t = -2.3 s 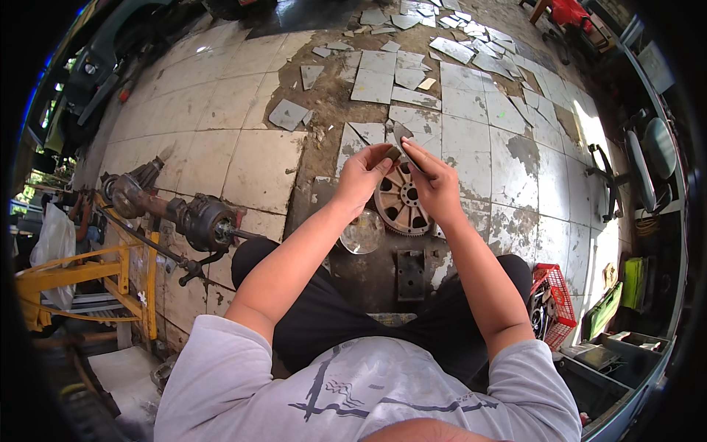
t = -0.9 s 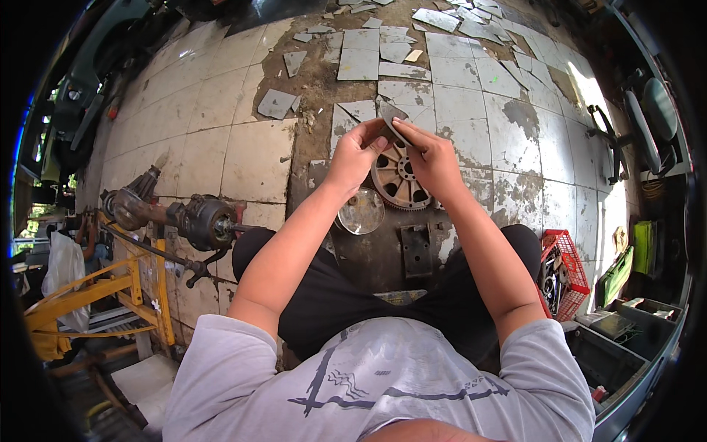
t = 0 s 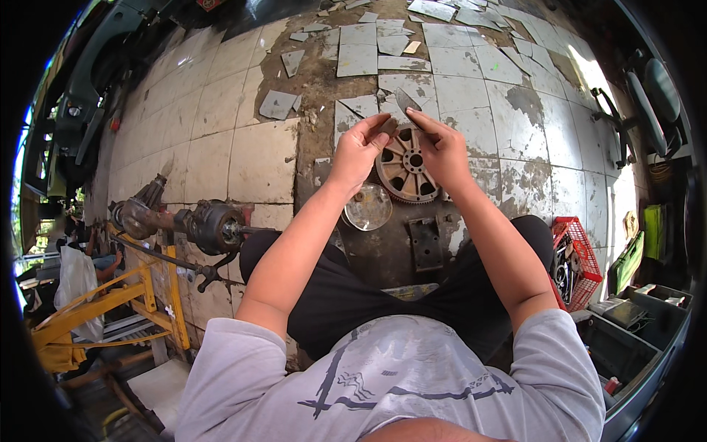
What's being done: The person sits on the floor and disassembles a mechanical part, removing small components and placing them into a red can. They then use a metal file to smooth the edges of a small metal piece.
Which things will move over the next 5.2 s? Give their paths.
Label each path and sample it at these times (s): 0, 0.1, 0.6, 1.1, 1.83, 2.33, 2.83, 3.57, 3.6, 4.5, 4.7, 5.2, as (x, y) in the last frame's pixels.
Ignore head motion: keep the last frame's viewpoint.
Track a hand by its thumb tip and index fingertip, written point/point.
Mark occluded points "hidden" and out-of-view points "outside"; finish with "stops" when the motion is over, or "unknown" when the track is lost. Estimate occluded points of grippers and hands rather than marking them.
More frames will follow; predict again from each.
folded sandpaper sheet: (411, 109) (399, 115) (424, 119) (422, 123) (406, 116) (409, 109) (418, 119) (421, 119) (420, 118) (406, 112) (413, 110) (414, 108)
left hand: (388, 134)/(389, 116) (390, 134)/(389, 116) (391, 135)/(393, 116) (395, 142)/(398, 132) (391, 134)/(393, 133) (395, 136)/(397, 138) (394, 132)/(401, 134) stops
right hand: (421, 139)/(404, 115) (419, 137)/(404, 113) (420, 134)/(415, 120) (411, 135)/(409, 132) (420, 141)/(405, 121) (423, 139)/(405, 115) (421, 134)/(409, 115) stops

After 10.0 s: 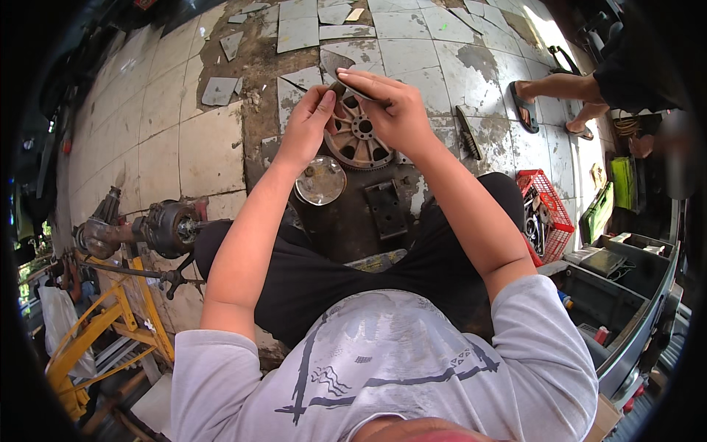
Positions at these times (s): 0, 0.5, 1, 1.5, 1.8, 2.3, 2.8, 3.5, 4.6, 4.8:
folded sandpaper sheet: (342, 73) (347, 66) (355, 82) (346, 81) (351, 75) (361, 66) (352, 64) (366, 78) (357, 66) (377, 73)
left hand: (330, 92)/(342, 96) (331, 93)/(342, 97) (339, 97)/(349, 99) (338, 101)/(348, 106) (337, 97)/(348, 98) (341, 98)/(351, 100) (340, 97)/(351, 101) (345, 99)/(355, 100) (340, 94)/(353, 95) (340, 95)/(354, 96)
right hand: (363, 97)/(344, 75) (367, 93)/(348, 71) (362, 98)/(349, 78) (369, 105)/(346, 83) (372, 107)/(349, 82) (371, 94)/(353, 72) (370, 97)/(351, 76) (376, 102)/(360, 83) (375, 87)/(361, 68) (378, 89)/(364, 72)

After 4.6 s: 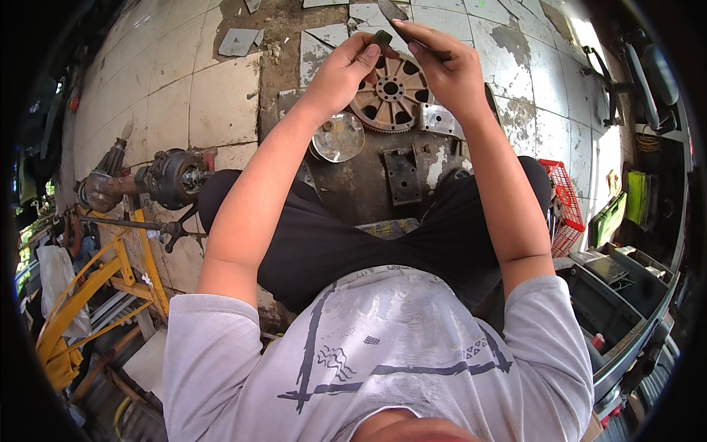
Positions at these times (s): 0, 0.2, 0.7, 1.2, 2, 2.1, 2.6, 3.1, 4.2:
folded sandpaper sheet: (398, 19) (418, 30) (429, 33) (409, 21) (404, 14) (389, 22) (396, 22) (398, 21) (397, 27)
left hand: (376, 45)/(389, 48) (377, 46)/(391, 49) (380, 44)/(389, 50) (382, 45)/(392, 52) (377, 43)/(390, 47) (376, 40)/(389, 48) (384, 48)/(390, 51) (386, 49)/(393, 52) (393, 50)/(398, 54)

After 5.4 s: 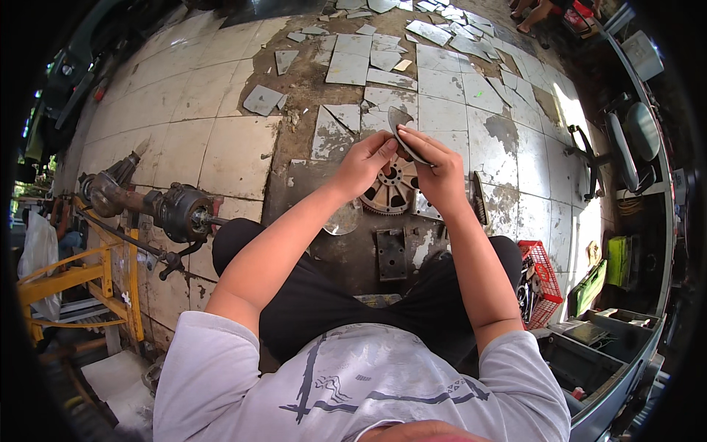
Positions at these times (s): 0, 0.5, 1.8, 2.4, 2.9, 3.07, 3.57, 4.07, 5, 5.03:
folded sandpaper sheet: (401, 127) (401, 128) (403, 130) (417, 119) (411, 122) (398, 129) (401, 130) (411, 124) stops

